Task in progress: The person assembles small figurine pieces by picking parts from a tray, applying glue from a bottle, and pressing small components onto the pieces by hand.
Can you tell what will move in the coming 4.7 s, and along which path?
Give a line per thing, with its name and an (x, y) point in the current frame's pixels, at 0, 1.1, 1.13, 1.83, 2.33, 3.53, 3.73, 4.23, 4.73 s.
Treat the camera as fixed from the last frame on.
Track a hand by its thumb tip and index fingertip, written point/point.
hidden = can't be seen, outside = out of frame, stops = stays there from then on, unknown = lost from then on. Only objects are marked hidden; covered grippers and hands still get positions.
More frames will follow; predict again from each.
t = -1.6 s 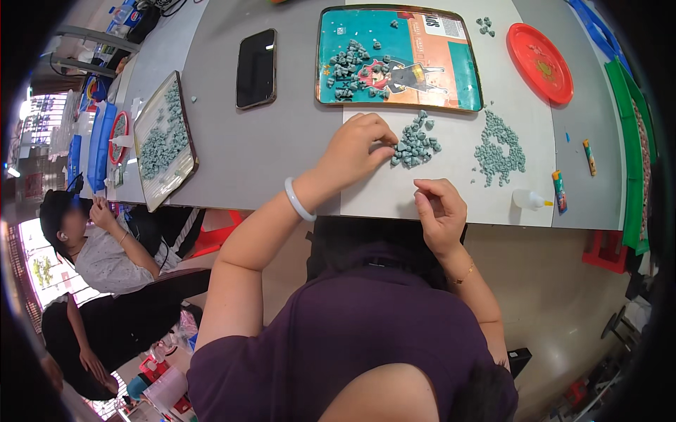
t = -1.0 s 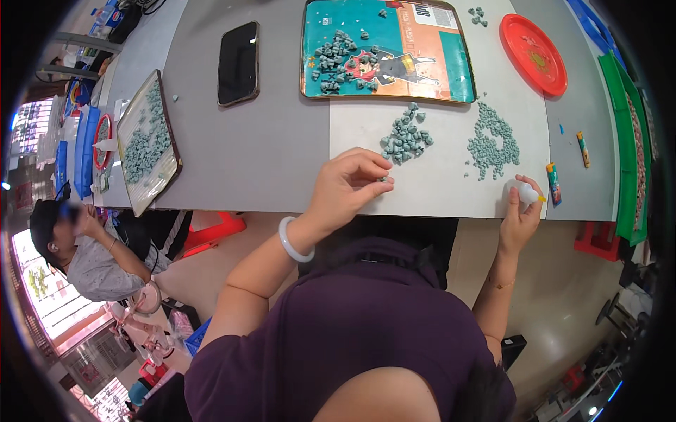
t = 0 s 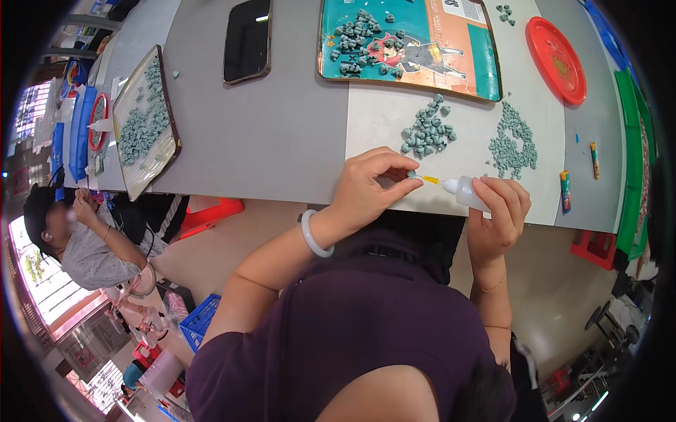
glue bottle with yellow nozzle: (471, 193) (538, 195) stops
tiny teal component: hidden (485, 174) (485, 174) hidden hidden (463, 180) (464, 181) (445, 182) (422, 184)
right hand: (478, 193)/(476, 180) (525, 191)/(538, 186) (527, 189)/(541, 186) (489, 176)/(490, 170) (476, 169)/(477, 165) (473, 187)/(473, 185) (473, 186)/(476, 183) (454, 185)/(456, 180) (429, 188)/(430, 184)

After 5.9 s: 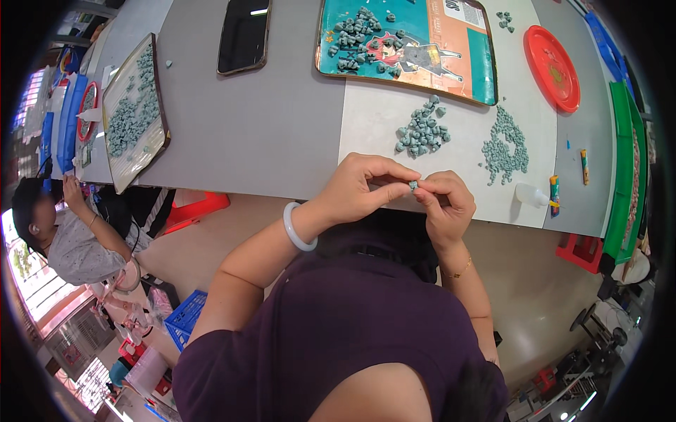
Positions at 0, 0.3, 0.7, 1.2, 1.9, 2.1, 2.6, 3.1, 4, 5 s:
glue bottle with yellow nozzle: (530, 195) (530, 195) (530, 195) (530, 195) (530, 195) (528, 193) (472, 198) (462, 203) (463, 203) (528, 199)
left hand: (405, 188)/(415, 180) (402, 122)/(404, 108) (402, 287)/(454, 264) outside (389, 132)/(403, 129) (381, 135)/(387, 130) (399, 185)/(401, 179) (408, 192)/(405, 176) stops
right hand: (411, 191)/(419, 186) (435, 179)/(428, 171) (431, 180)/(424, 172) (421, 181)/(418, 176) (513, 217)/(534, 224) (525, 190)/(545, 185) (454, 202)/(466, 181) (469, 203)/(471, 187) (469, 201)/(468, 188) (522, 204)/(542, 213)

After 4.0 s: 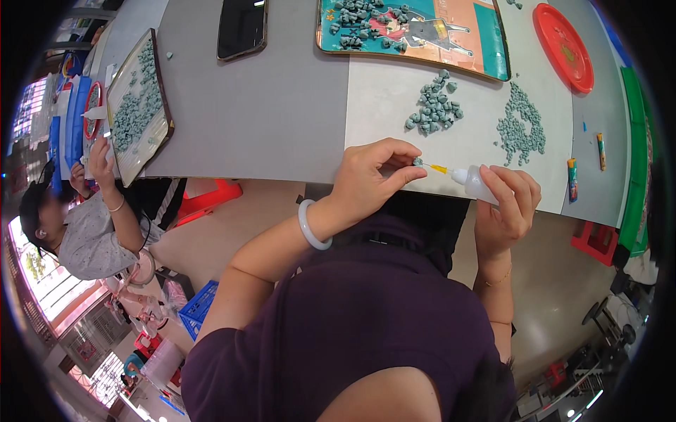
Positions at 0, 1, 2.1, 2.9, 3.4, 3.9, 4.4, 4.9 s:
glue bottle with yellow nozzle: (480, 184) (547, 181) stops
teal figurine piece: (417, 161) (416, 163) (417, 163) (420, 170) (422, 175) stops
tiny teal component: hidden hidden (480, 154) (425, 169) hidden hidden hidden hidden
left hand: (423, 172)/(415, 156) (419, 172)/(416, 157) (421, 174)/(415, 156) (419, 178)/(421, 161) (418, 181)/(421, 168) stops
right hand: (486, 182)/(485, 168) (541, 187)/(561, 197) (489, 161)/(491, 157) (433, 174)/(436, 170) (432, 177)/(434, 174) (425, 179)/(432, 173) (431, 175)/(432, 174) (428, 181)/(434, 175)

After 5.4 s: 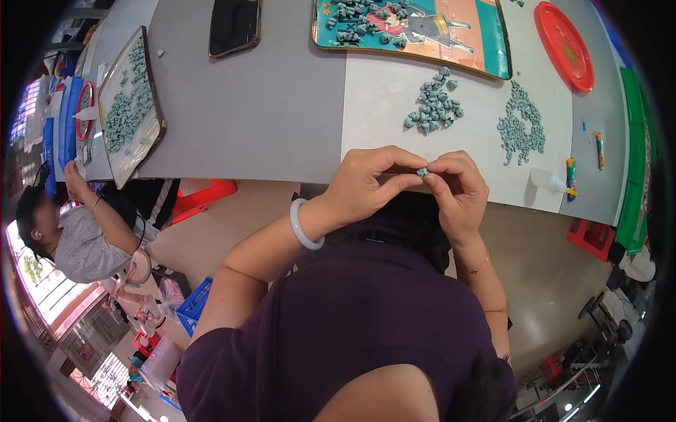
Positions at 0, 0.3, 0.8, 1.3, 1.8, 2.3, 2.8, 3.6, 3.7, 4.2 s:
left hand: (415, 176)/(422, 163) (412, 171)/(420, 163) (413, 174)/(422, 167) (410, 174)/(420, 167) (411, 173)/(419, 166) (408, 174)/(422, 165) (408, 172)/(420, 164) (405, 129)/(409, 110) (397, 78)/(398, 61) (435, 68)/(446, 66)

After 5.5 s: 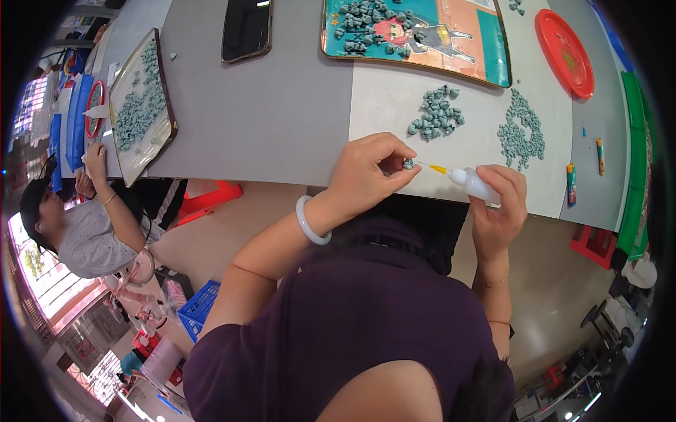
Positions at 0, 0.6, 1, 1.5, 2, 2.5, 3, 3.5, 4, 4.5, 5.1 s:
glue bottle with yellow nozzle: (477, 186) (466, 187) (467, 187) (478, 188) (549, 188) (521, 171) (555, 181) stops
tiny teal component: hidden hidden hidden hidden hidden hidden hidden hidden (481, 155) (478, 157) (448, 161)
right hand: (473, 186)/(481, 171) (473, 185)/(471, 172) (475, 187)/(472, 173) (483, 186)/(486, 172) (548, 182)/(566, 184) (525, 172)/(535, 162) (551, 185)/(573, 176) (520, 165)/(528, 160) (489, 160)/(491, 157) (489, 162)/(491, 159) (457, 166)/(459, 162)

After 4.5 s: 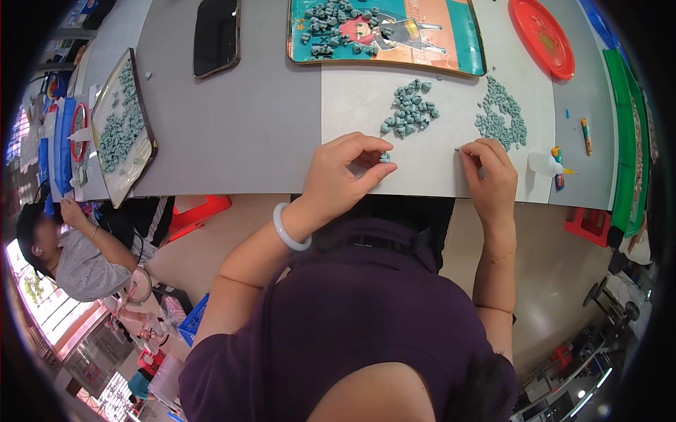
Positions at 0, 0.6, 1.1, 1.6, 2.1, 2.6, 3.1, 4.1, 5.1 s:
glue bottle with yellow nozzle: (544, 165) (544, 165) (544, 165) (544, 165) (544, 165) (544, 165) (544, 165) (480, 171) (460, 174)
teal figurine piece: (384, 158) (389, 160) (391, 168) (396, 167) (393, 173) (391, 166) hidden hidden hidden
tiny teal component: (457, 150) (426, 158) (395, 166) hidden hidden hidden hidden hidden hidden
left hand: (391, 168)/(388, 151) (394, 170)/(393, 153) (387, 172)/(392, 157) (388, 170)/(397, 158) (387, 171)/(396, 161) (384, 169)/(391, 154) (380, 110)/(379, 94) (384, 161)/(393, 145) (397, 170)/(397, 154)
right hand: (469, 154)/(471, 151) (436, 162)/(437, 158) (401, 168)/(402, 164) (396, 171)/(401, 162) (394, 176)/(401, 171) (400, 170)/(400, 161) unknown

